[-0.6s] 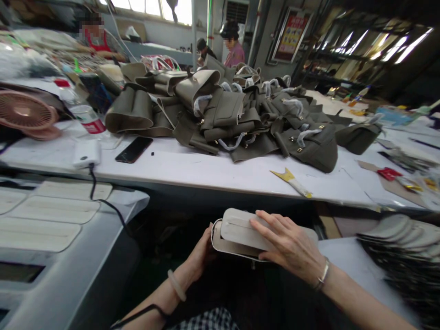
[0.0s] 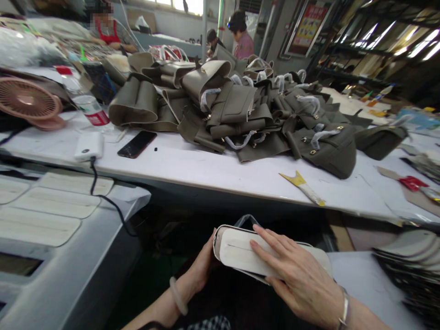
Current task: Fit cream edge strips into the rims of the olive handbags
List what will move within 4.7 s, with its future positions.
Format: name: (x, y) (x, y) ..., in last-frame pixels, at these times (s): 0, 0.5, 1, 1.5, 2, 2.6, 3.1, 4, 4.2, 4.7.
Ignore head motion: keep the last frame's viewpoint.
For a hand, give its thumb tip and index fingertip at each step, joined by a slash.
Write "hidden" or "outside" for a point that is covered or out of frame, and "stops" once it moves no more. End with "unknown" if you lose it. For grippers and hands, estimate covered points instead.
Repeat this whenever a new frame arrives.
cream oblong insert with dark divider: (269, 256) (268, 252) (267, 253) (266, 248) (265, 247) (266, 248) (267, 250) (271, 251) stops
right hand: (278, 272)/(251, 243) (258, 253)/(243, 239) (251, 249)/(235, 235) (237, 246)/(226, 237) (235, 245)/(224, 237) (228, 249)/(219, 233) (226, 252)/(221, 237) stops

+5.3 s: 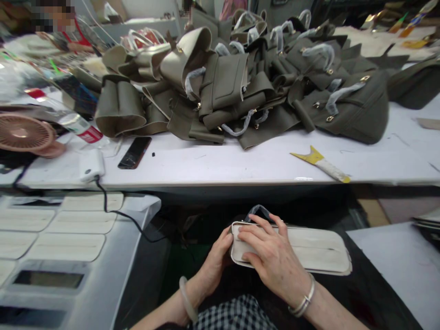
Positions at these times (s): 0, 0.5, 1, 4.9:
cream oblong insert with dark divider: (290, 248) (292, 247) (287, 246) (284, 242)
olive handbag with wrapped handle: (287, 251) (289, 250) (278, 249) (275, 238)
left hand: (231, 234)/(240, 226) (236, 235)/(240, 226) (236, 233)/(233, 220) (324, 258)/(350, 269)
right hand: (245, 248)/(237, 239) (247, 249)/(236, 240) (253, 229)/(252, 227) (324, 224)/(308, 234)

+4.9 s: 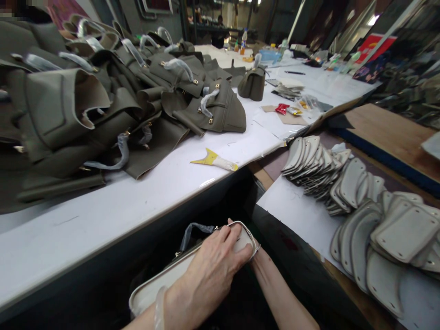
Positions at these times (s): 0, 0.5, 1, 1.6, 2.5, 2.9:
cream oblong insert with dark divider: (192, 271) (188, 271) (187, 270) (185, 270) (192, 276) (187, 284)
left hand: (229, 259)/(249, 250) (232, 261)/(246, 254) (230, 262)/(249, 249) (227, 259)/(249, 243) (191, 236)/(201, 229) (149, 264)/(165, 254)
right hand: (232, 216)/(226, 231) (241, 219)/(229, 232) (248, 228)/(234, 230) (239, 228)/(230, 232) (236, 229)/(234, 219) (235, 235)/(230, 229)

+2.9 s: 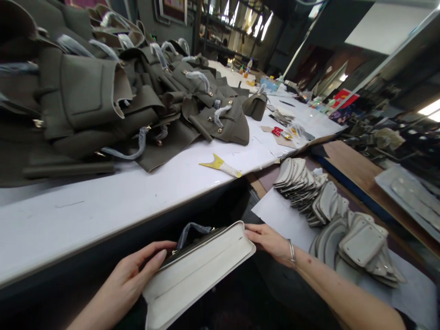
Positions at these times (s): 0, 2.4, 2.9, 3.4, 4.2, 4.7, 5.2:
cream oblong insert with dark divider: (199, 272) (222, 254) (224, 253) (221, 263) (211, 267) (209, 271) (209, 272)
olive handbag with wrapped handle: (197, 261) (208, 250) (208, 252) (207, 264) (206, 262) (204, 264) (205, 266)
left hand: (167, 251)/(176, 246) (227, 231)/(235, 230) (229, 234)/(232, 239) (223, 238)/(231, 238) (209, 248)/(218, 252) (191, 260)/(194, 267) (188, 270)/(195, 269)
right hand: (243, 231)/(234, 228) (211, 224)/(209, 229) (203, 223)/(201, 226) (197, 223)/(202, 229) (201, 235)/(204, 238) (190, 234)/(203, 242) (185, 247)/(197, 248)

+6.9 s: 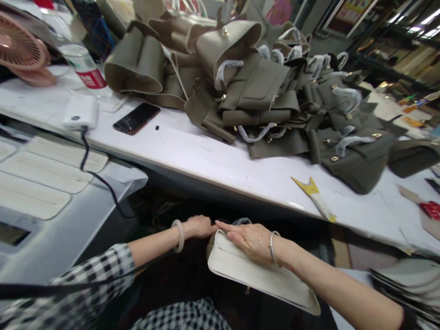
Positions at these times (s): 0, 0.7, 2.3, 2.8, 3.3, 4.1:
cream oblong insert with dark divider: (260, 273) (261, 271) (265, 265) (265, 262) (266, 263) (261, 262)
olive handbag with wrapped handle: (258, 268) (263, 259) (261, 262) (262, 260) (252, 263) (258, 273)
right hand: (229, 234)/(218, 223) (284, 255)/(270, 243) unknown

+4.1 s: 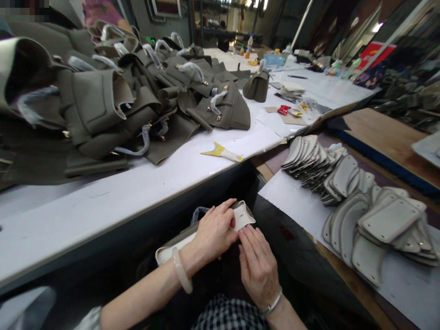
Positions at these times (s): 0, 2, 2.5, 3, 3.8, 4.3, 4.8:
cream oblong insert with dark divider: (205, 237) (203, 242) (199, 242) (211, 237) (209, 242) (207, 243) (215, 235)
olive handbag with wrapped handle: (206, 247) (203, 243) (199, 241) (211, 236) (211, 248) (208, 243) (214, 232)
right hand: (246, 249)/(239, 233) (202, 278)/(190, 269) (188, 290)/(172, 281) (188, 288)/(172, 279) (256, 206)/(247, 207) (244, 208)/(238, 202) (244, 208)/(243, 200)

